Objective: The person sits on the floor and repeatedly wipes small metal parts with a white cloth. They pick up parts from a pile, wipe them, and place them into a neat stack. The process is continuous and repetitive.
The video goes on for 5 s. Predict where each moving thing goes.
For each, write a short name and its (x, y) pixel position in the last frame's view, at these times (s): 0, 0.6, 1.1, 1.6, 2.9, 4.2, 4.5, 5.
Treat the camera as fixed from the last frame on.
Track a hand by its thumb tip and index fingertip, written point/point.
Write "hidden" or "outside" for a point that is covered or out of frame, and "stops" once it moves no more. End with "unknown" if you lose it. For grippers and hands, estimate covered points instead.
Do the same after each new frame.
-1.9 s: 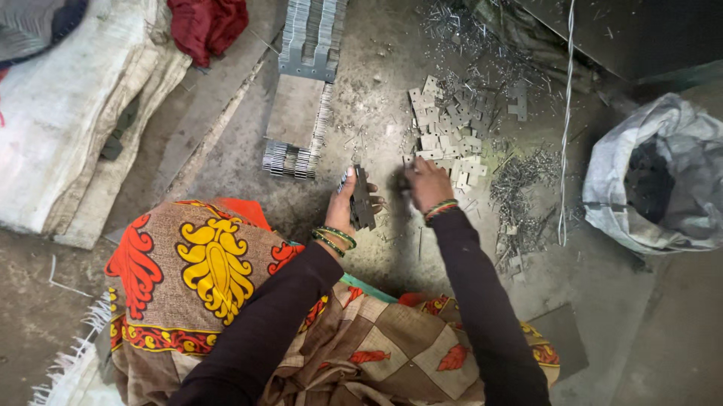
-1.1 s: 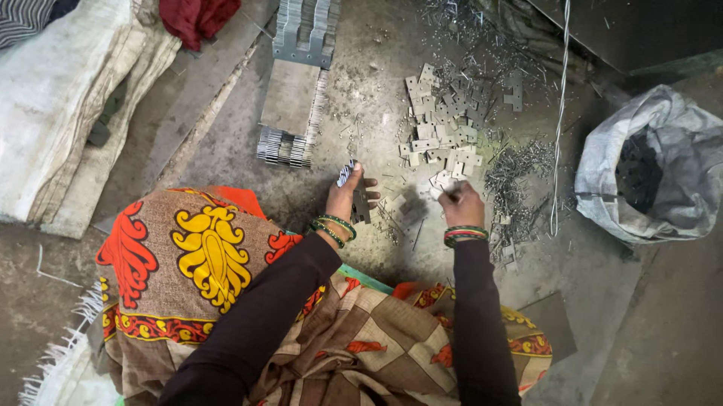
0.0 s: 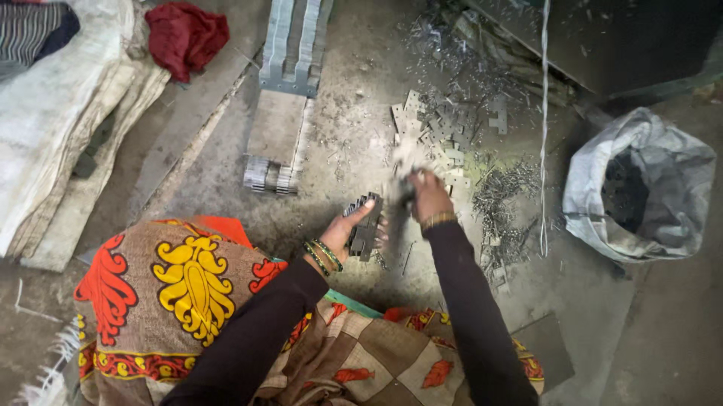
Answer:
stack of notched metal plates: (364, 226) (354, 220) (357, 222) (349, 214) (355, 216) (349, 217) (351, 216) (358, 217)
left hand: (368, 203)/(380, 214) (359, 199)/(371, 205) (358, 202)/(369, 207) (351, 195)/(359, 196) (347, 194)/(372, 198) (342, 195)/(366, 200) (343, 194)/(359, 196) (350, 197)/(369, 201)
right hand: (422, 206)/(409, 176) (419, 218)/(437, 211) (417, 214)/(432, 193) (422, 224)/(433, 208) (379, 227)/(378, 225) (408, 208)/(414, 192) (408, 210)/(415, 185) (411, 222)/(402, 203)

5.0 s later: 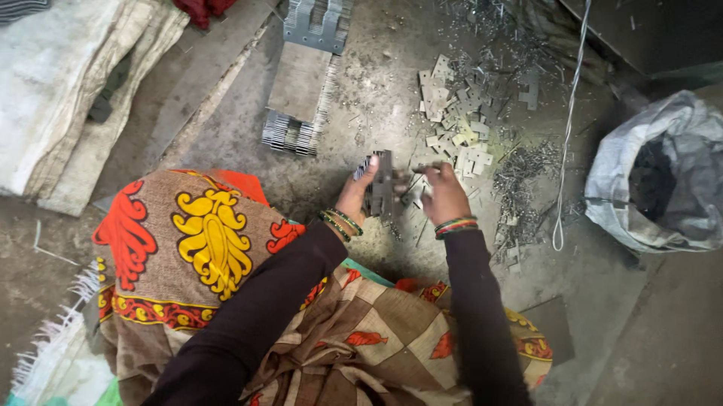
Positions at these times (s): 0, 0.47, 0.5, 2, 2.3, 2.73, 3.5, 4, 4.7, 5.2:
stack of notched metal plates: (378, 184) (375, 189) (378, 189) (382, 198) (383, 195) (382, 198) (386, 199) (385, 199) (381, 191) (383, 199)
left hand: (373, 162)/(391, 168) (377, 163)/(384, 170) (377, 164)/(387, 172) (381, 177)/(395, 183) (381, 174)/(399, 178) (383, 173)/(398, 180) (392, 180)/(402, 182) (387, 182)/(398, 185) (378, 174)/(392, 174) (373, 167)/(400, 177)
right hand: (428, 195)/(421, 174) (432, 195)/(438, 180) (434, 196)/(440, 181) (445, 184)/(451, 173) (469, 191)/(472, 176) (460, 199)/(477, 179) (480, 209)/(479, 190) (460, 212)/(453, 181) (411, 202)/(432, 202) (447, 144)/(451, 135)

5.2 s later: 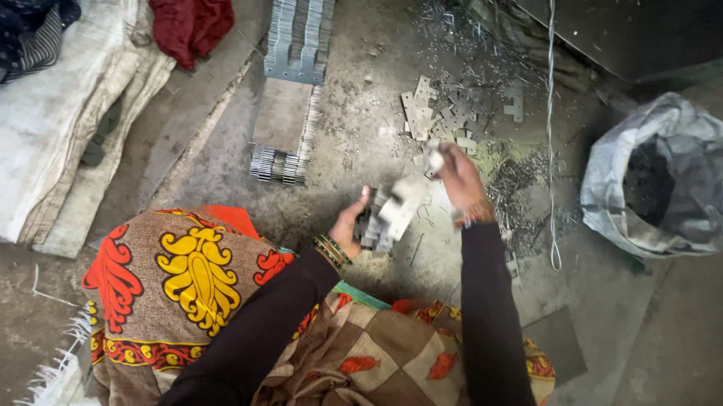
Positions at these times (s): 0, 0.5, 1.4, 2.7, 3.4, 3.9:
stack of notched metal plates: (376, 221) (381, 218) (381, 214) (374, 206) (358, 202) (317, 214)
left hand: (364, 191)/(392, 198) (370, 197)/(397, 199) (378, 201)/(394, 197) (359, 190)/(378, 190) (343, 189)/(368, 183) (290, 202)/(319, 187)
right hand: (439, 162)/(442, 152) (439, 210)/(454, 191) (447, 228)/(437, 204) (415, 215)/(417, 187) (383, 254)/(384, 248) (437, 209)/(438, 203)

